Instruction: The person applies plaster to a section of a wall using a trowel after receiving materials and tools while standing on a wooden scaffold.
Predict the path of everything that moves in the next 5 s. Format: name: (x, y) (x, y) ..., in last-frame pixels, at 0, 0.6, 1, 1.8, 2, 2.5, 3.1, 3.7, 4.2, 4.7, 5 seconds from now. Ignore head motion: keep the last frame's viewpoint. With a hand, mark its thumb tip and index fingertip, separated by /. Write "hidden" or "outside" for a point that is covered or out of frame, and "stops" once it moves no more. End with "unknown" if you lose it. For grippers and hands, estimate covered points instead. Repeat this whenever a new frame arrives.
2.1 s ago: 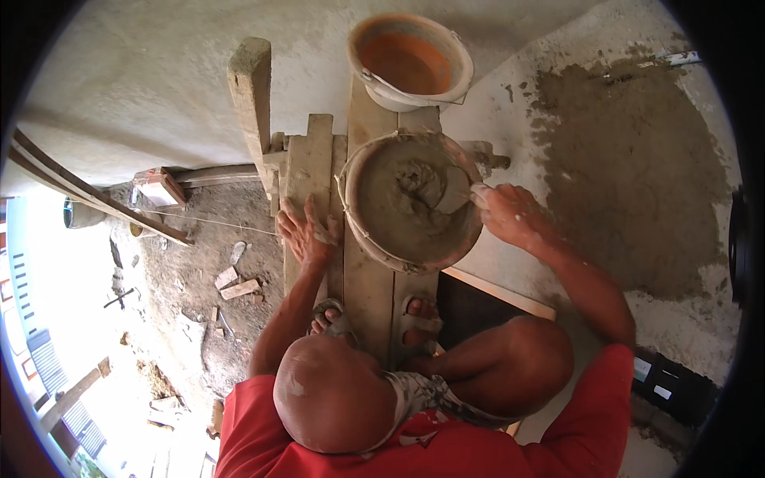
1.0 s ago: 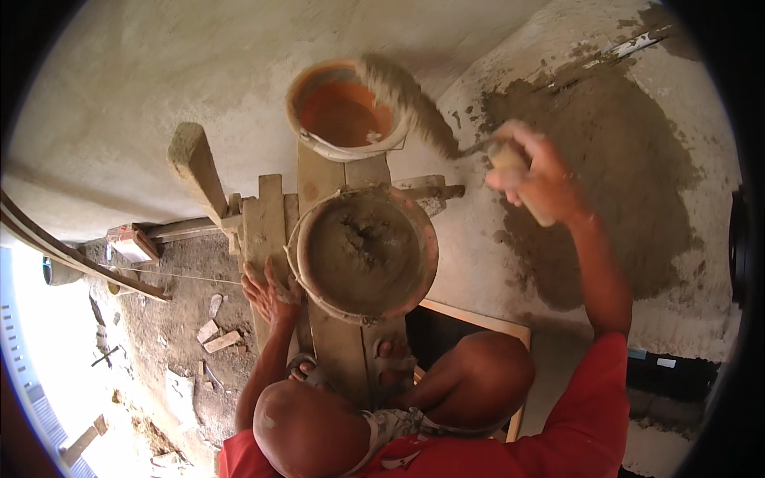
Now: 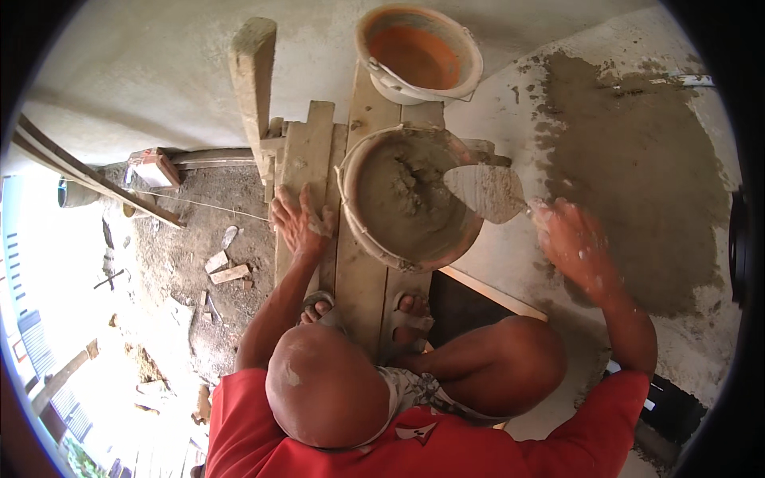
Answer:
metal trowel with wooden handle: (493, 195) (432, 220) (441, 198) (616, 77) (620, 56) (486, 194) (436, 206) (481, 139) (685, 107) (490, 191) (440, 185)
left hand: (324, 210)/(302, 185) (326, 210)/(304, 184) (325, 211)/(302, 186) (329, 213)/(310, 184) (316, 218)/(295, 188) (321, 211)/(299, 186) (324, 210)/(301, 184) (325, 210)/(301, 184) (326, 212)/(304, 186) (317, 206)/(299, 185) (352, 197)/(339, 169)
right hand: (547, 236)/(538, 205) (473, 247)/(471, 230) (474, 237)/(479, 219) (624, 87)/(623, 89) (628, 91)/(631, 88) (534, 227)/(523, 202) (480, 235)/(478, 215) (536, 190)/(543, 165) (674, 139)/(679, 138) (552, 228)/(541, 201) (493, 212)/(481, 193)

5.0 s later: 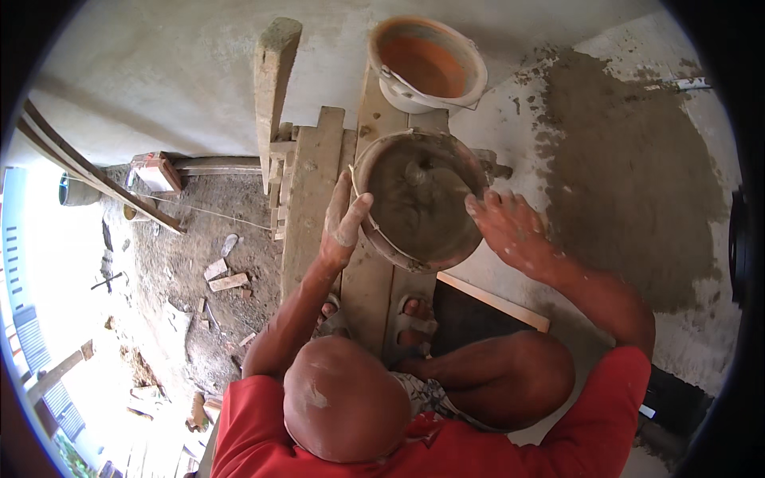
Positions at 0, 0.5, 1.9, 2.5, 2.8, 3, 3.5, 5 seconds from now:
metal trowel with wooden handle: (448, 188) (462, 209) (454, 199) (559, 11) (684, 95) (646, 127) (466, 183) (444, 220)
left hand: (364, 196)/(351, 171) (371, 207)/(361, 168) (364, 208)/(345, 169) (330, 217)/(317, 185) (336, 223)/(326, 190) (335, 220)/(324, 187) (362, 198)/(371, 171) (371, 221)/(370, 188)
right hand: (498, 213)/(487, 196) (517, 234)/(507, 209) (487, 244)/(490, 221) (618, 83)/(602, 68) (680, 131)/(679, 134) (647, 158)/(643, 148) (501, 216)/(494, 200) (482, 257)/(485, 241)

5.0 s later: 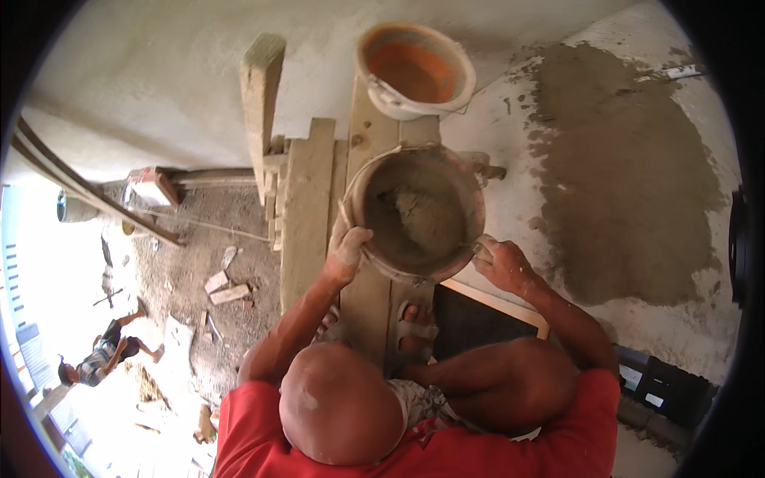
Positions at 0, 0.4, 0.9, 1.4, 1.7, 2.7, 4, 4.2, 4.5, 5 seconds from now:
metal trowel with wooden handle: (438, 225) (493, 122) (636, 48) (538, 69) (556, 51) (625, 41) (467, 217) (448, 224) (449, 226) (441, 209)
bucket of gray plaster: (417, 213) (413, 211) (415, 215) (411, 212) (410, 214) (408, 210) (438, 219) (441, 220) (431, 220) (412, 209)
left hand: (364, 231)/(360, 198) (356, 230)/(359, 194) (354, 236)/(356, 200) (349, 237)/(351, 202) (349, 238)/(351, 202) (349, 230)/(353, 197) (396, 243)/(388, 199) (404, 253)/(399, 197) (387, 245)/(384, 196) (355, 225)/(356, 186)
right hand: (478, 259)/(480, 243) (551, 189)/(554, 160) (631, 71)/(633, 73) (552, 94)/(554, 95) (555, 72)/(558, 73) (647, 109)/(648, 95) (492, 242)/(490, 229) (467, 247)/(464, 226) (482, 262)/(484, 242) (482, 248)/(482, 229)

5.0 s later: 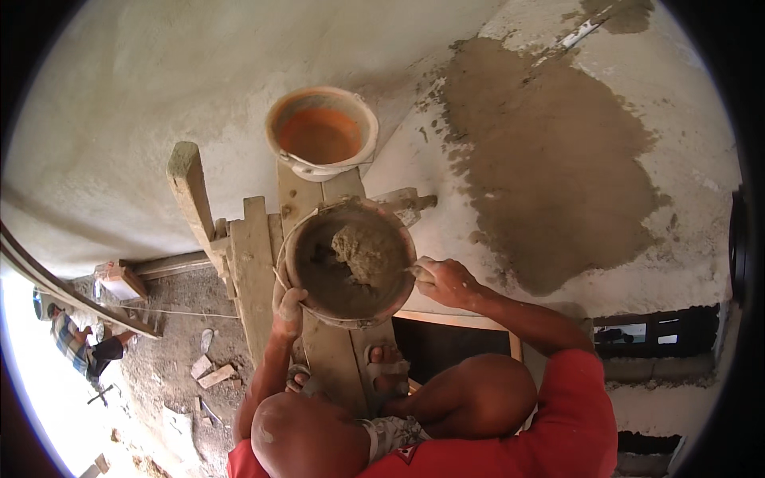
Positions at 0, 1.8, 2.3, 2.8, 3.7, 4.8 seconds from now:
metal trowel with wooden handle: (375, 257) (381, 240) (375, 283) (396, 278) (405, 163) (447, 84)
bucket of gray plaster: (350, 263) (354, 264) (361, 263) (371, 264) (351, 263) (351, 263)
left hand: (300, 290)/(295, 255) (299, 281)/(300, 261) (323, 280)/(311, 261) (339, 283)/(317, 253) (287, 279)/(266, 258) unknown
right hand: (421, 282)/(418, 264) (429, 240)/(420, 230) (418, 282)/(419, 277) (420, 287)/(415, 273) (459, 207)/(459, 179) (464, 95)/(468, 98)

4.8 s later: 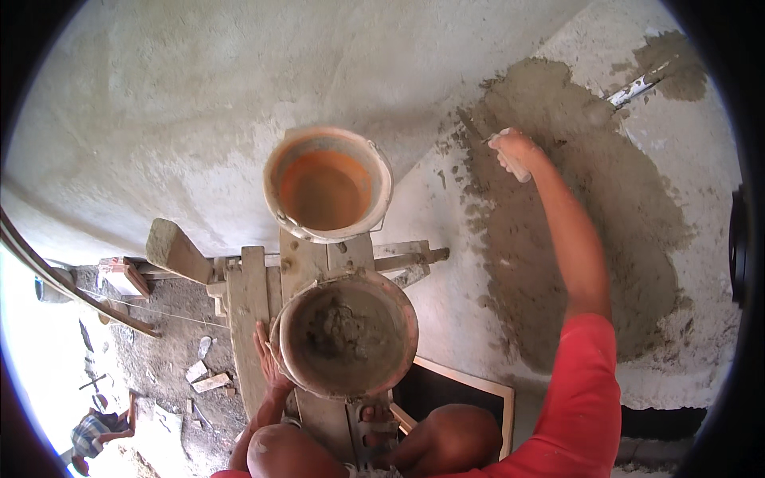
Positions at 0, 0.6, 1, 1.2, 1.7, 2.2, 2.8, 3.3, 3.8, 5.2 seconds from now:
metal trowel with wooden handle: (473, 129) (536, 90) (591, 91) (608, 63) (603, 92) (433, 311) (393, 322) (383, 317) (382, 352) (467, 64)
bucket of gray plaster: (348, 336) (348, 336) (348, 336) (348, 336) (348, 336) (348, 336) (355, 337) (361, 343) (368, 349) (347, 338)
right hand: (490, 144)/(495, 146) (549, 110)/(554, 118) (606, 119)/(614, 120) (639, 117)/(645, 101) (632, 102)/(632, 102) (503, 334)/(490, 306) (440, 336)/(424, 319) (438, 344)/(423, 330) (403, 368)/(401, 351) (565, 190)/(552, 144)

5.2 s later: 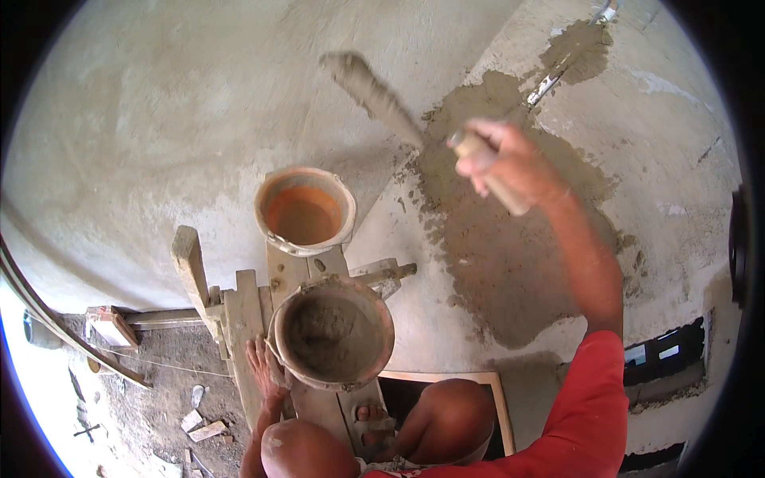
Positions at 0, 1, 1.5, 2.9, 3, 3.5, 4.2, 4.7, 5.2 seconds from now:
metal trowel with wooden handle: (385, 105) (417, 151) (441, 124) outside (499, 13) (503, 166) (380, 323) (361, 336) (381, 290)
bucket of gray plaster: (333, 332) (333, 332) (333, 332) (333, 332) (333, 332) (333, 332) (351, 338) (360, 342) (340, 335)
left hand: (290, 364)/(267, 340) (299, 369)/(277, 344) (298, 367)/(277, 346) (295, 363)/(276, 341) (289, 364)/(271, 343) (283, 359)/(267, 339) (323, 369)/(301, 329) (329, 372)/(310, 332) (302, 364)/(286, 326)
right hand: (459, 167)/(451, 143) (435, 160)/(439, 160) (455, 130)/(461, 132) (550, 34)/(533, 20) (550, 58)/(529, 45) (532, 200)/(529, 189) (412, 335)/(407, 325) (396, 359)/(391, 344) (430, 324)/(430, 300)

